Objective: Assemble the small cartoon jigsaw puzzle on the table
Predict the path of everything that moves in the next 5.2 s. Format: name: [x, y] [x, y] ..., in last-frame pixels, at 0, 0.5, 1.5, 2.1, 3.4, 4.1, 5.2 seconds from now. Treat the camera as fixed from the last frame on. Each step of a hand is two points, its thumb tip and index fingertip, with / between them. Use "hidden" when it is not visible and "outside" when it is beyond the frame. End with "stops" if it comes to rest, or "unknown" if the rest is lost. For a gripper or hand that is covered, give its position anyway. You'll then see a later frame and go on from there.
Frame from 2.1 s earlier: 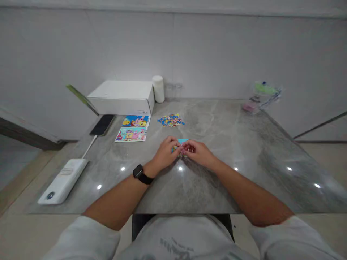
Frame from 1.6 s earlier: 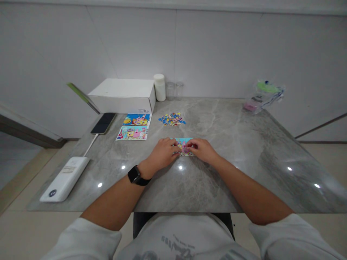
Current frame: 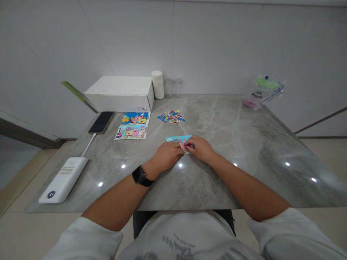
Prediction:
assembled cartoon jigsaw puzzle: [180, 144] [180, 145] [179, 143] [179, 143] [182, 144] [183, 145] [229, 128]
left hand: [183, 154]/[184, 155] [182, 154]/[184, 156] [182, 154]/[183, 155] [182, 154]/[184, 156] [178, 147]/[180, 144] [172, 154]/[172, 148] [222, 134]/[220, 129]
right hand: [187, 147]/[184, 148] [187, 150]/[185, 149] [188, 152]/[184, 152] [187, 152]/[186, 152] [198, 142]/[194, 140] [198, 149]/[194, 144] [245, 132]/[239, 131]

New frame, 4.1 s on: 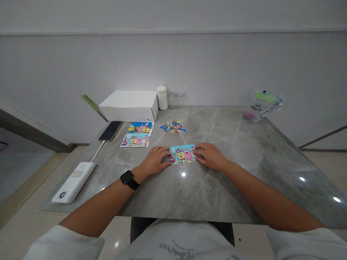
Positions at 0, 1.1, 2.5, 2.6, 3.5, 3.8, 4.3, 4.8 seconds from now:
assembled cartoon jigsaw puzzle: [182, 155] [227, 139] stops
pile of loose puzzle pieces: [173, 127] [173, 127] [171, 127] [172, 128] [179, 138] [173, 137] [172, 137] [183, 138]
left hand: [171, 163]/[171, 156] [220, 144]/[219, 140] [170, 132]/[169, 123] [172, 132]/[171, 125] [174, 138]/[175, 139] [169, 131]/[167, 132] [165, 132]/[164, 131] [179, 144]/[178, 143]
right hand: [196, 158]/[192, 154] [244, 143]/[238, 142] [174, 127]/[171, 123] [174, 129]/[172, 125] [184, 141]/[182, 136] [177, 144]/[176, 144] [177, 143]/[176, 143] [192, 147]/[190, 144]

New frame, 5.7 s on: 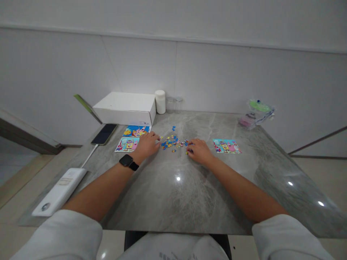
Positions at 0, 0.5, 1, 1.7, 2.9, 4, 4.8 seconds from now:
dark blue cartoon picture card: [137, 131] [137, 131] [135, 132] [143, 122] [133, 145] stops
light blue and pink cartoon picture card: [130, 144] [135, 145] [131, 153] [132, 144] [139, 132] stops
left hand: [160, 142]/[159, 141] [135, 150]/[135, 148] [128, 161]/[130, 157] [131, 150]/[134, 149] [134, 148]/[136, 146] [171, 138]/[170, 139] [165, 156]/[164, 158]
right hand: [188, 152]/[187, 151] [149, 140]/[151, 138] [141, 136]/[141, 136] [151, 121]/[149, 119] [171, 149]/[169, 146] [183, 135]/[182, 135] [168, 156]/[168, 158]

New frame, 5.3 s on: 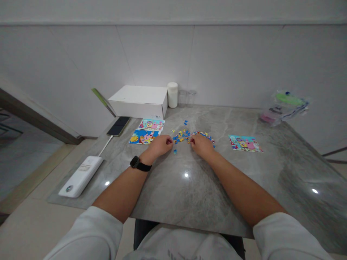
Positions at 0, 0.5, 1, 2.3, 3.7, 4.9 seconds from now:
blue puzzle piece: hidden hidden hidden [181, 142] [175, 147] [176, 149]
left hand: [172, 144]/[172, 145] [177, 141]/[176, 140] [176, 141]/[177, 141] [180, 142]/[179, 144] [174, 152]/[170, 151] [172, 140]/[174, 140]
right hand: [192, 142]/[191, 143] [189, 140]/[188, 139] [188, 141]/[186, 141] [181, 141]/[182, 143] [177, 148]/[177, 148] [185, 142]/[184, 142]

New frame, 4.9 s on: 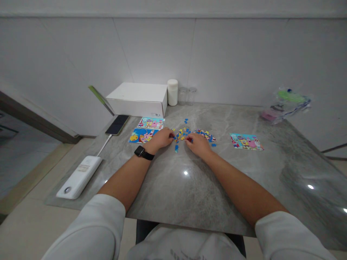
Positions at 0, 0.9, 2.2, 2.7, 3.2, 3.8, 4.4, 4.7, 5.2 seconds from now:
blue puzzle piece: hidden [171, 139] [171, 139] [171, 139] [171, 138] [177, 135] [194, 148] stops
left hand: [172, 139]/[174, 138] [169, 139]/[169, 139] [169, 131]/[170, 131] [168, 129]/[169, 128] [170, 138]/[171, 137] [176, 136]/[177, 136] [189, 139]/[190, 136] [192, 141]/[194, 138] [189, 142]/[192, 139]
right hand: [186, 141]/[185, 141] [189, 139]/[187, 140] [205, 132]/[205, 133] [186, 123]/[188, 122] unknown

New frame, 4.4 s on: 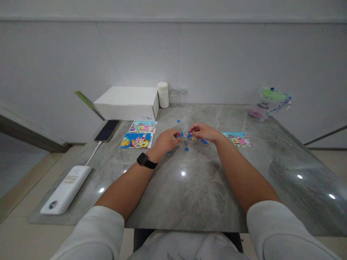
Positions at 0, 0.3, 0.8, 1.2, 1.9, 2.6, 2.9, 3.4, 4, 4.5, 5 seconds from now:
left hand: [181, 140]/[182, 138] [184, 143]/[186, 139] [182, 144]/[184, 141] [181, 147]/[184, 145] [183, 149]/[184, 148] [183, 149]/[184, 149] [184, 149]/[184, 149] [182, 150]/[182, 148] [184, 147]/[184, 146] [183, 150]/[185, 153] [183, 152]/[185, 153]
right hand: [189, 135]/[189, 133] [185, 139]/[186, 135] [191, 142]/[190, 140] [189, 151]/[187, 150] [189, 149]/[187, 149] [190, 149]/[188, 149] [190, 149]/[188, 149] [189, 149]/[187, 148] [188, 145]/[189, 147] [189, 145]/[190, 147] [190, 147]/[187, 144]

